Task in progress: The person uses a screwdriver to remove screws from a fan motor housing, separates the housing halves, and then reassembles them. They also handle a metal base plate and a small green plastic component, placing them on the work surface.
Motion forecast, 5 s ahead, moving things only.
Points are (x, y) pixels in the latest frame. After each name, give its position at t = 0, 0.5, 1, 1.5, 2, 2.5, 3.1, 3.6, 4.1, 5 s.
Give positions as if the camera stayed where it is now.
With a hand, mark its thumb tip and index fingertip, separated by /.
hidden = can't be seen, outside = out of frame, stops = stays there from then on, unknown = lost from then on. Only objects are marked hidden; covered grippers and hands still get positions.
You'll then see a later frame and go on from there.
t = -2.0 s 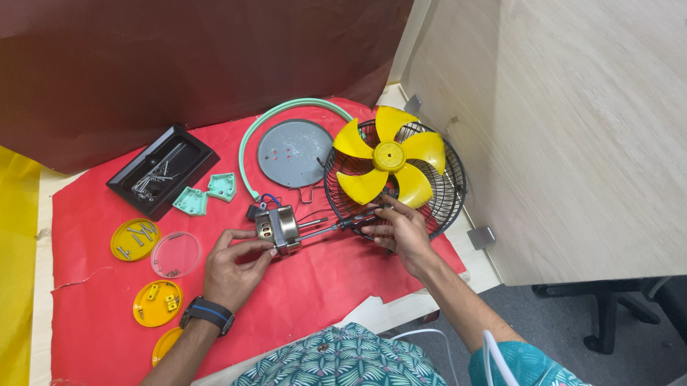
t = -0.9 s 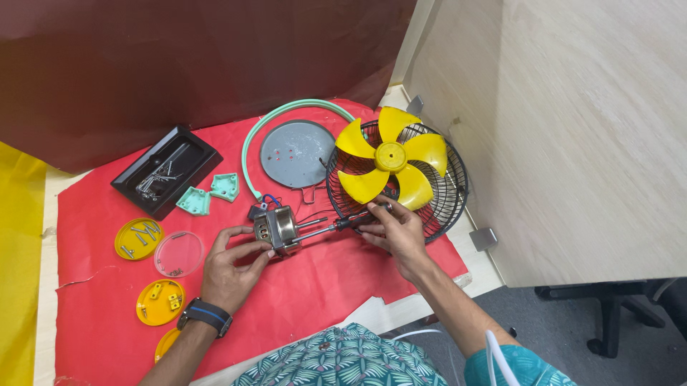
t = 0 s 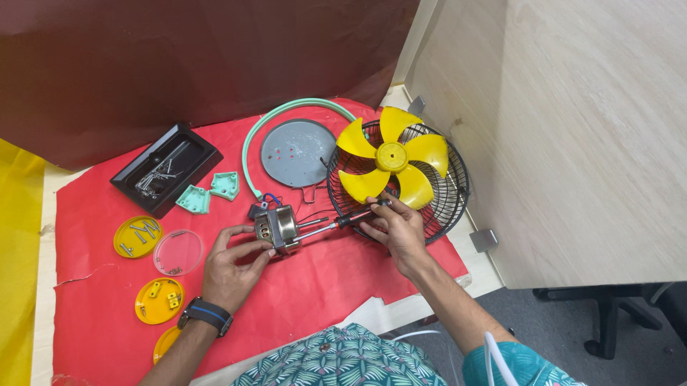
black-handled screwdriver: (343, 221) (344, 222) (345, 223) (343, 223) (349, 224) (351, 226) (342, 224) (341, 224) (347, 218) (362, 246)
metal fan motor: (276, 228) (276, 229) (276, 229) (276, 230) (279, 229) (280, 229) (274, 229) (274, 229) (280, 229) (253, 231)
left hand: (270, 254)/(268, 242) (271, 254)/(269, 241) (271, 254)/(269, 242) (268, 255)/(266, 242) (273, 252)/(273, 240) (274, 253)/(273, 241) (267, 254)/(267, 242) (267, 254)/(266, 242) (279, 248)/(270, 242) (252, 232)/(251, 225)
right hand: (376, 203)/(377, 190) (373, 205)/(379, 194) (376, 208)/(378, 191) (369, 209)/(381, 189) (369, 209)/(379, 193) (375, 210)/(381, 201) (369, 205)/(369, 203) (369, 214)/(371, 195) (375, 187)/(374, 197) (361, 198)/(356, 191)

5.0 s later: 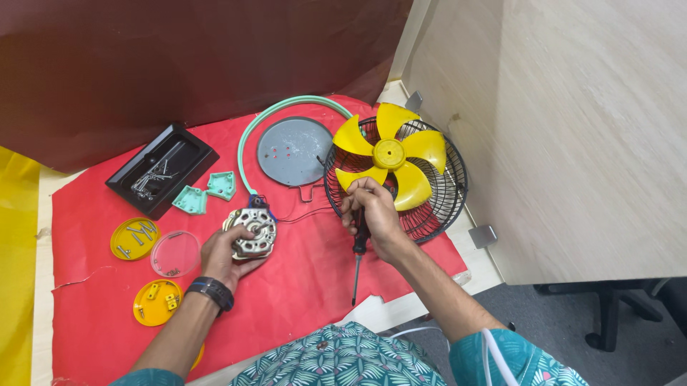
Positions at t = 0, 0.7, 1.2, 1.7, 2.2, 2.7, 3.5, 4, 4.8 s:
black-handled screwdriver: (360, 247) (354, 261) (338, 252) (332, 240) (342, 263) (310, 228) (312, 240) stops
metal fan motor: (250, 233) (211, 221) (204, 218) stops
round gray metal base plate: (295, 151) (295, 151) (295, 151) (293, 151) (291, 174) (287, 203) (275, 246) stops
left hand: (249, 234)/(248, 226) (204, 220)/(209, 222) (199, 221)/(198, 217) (188, 229)/(177, 220) (186, 227)/(182, 219) (188, 236)/(172, 224) (254, 269)/(215, 252) (235, 253)/(224, 247) (195, 250)/(166, 246)
right hand: (358, 198)/(353, 191) (317, 223)/(316, 208) (301, 219)/(306, 192) (295, 221)/(299, 178) (303, 234)/(305, 209) (309, 241)/(309, 234) (315, 261)/(309, 225) (321, 256)/(305, 230) (318, 253)/(307, 233)

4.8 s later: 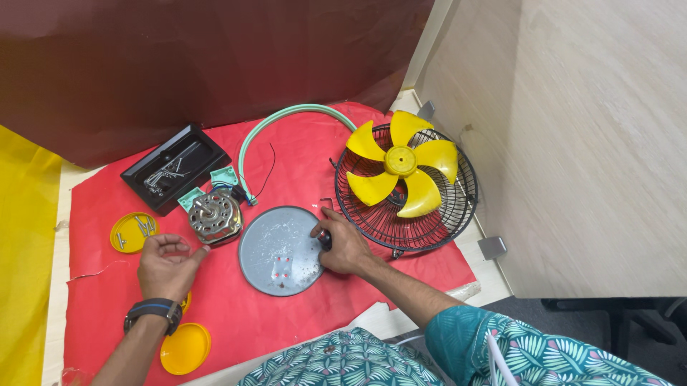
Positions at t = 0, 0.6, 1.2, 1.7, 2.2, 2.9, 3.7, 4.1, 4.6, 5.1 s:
black-handled screwdriver: (325, 241) (327, 242) (327, 240) (327, 241) (342, 247) (331, 238) stops
round gray metal base plate: (282, 251) (281, 252) (279, 255) (281, 256) (281, 246) (266, 230) (282, 253) stops
left hand: (206, 247)/(179, 242) (236, 246)/(188, 233) (199, 275)/(186, 263) (186, 298)/(171, 291) (254, 267)/(245, 255) (226, 226)/(245, 221) (235, 252)/(231, 243) (223, 258)/(212, 264) (182, 223)/(180, 218) (175, 209)/(176, 215)
right hand: (327, 256)/(316, 235) (330, 253)/(317, 237) (327, 246)/(317, 233) (328, 250)/(322, 237) (314, 230)/(322, 222) (297, 225)/(303, 214) (318, 254)/(322, 237) (330, 247)/(328, 235) (324, 252)/(322, 237) (320, 249)/(321, 235)

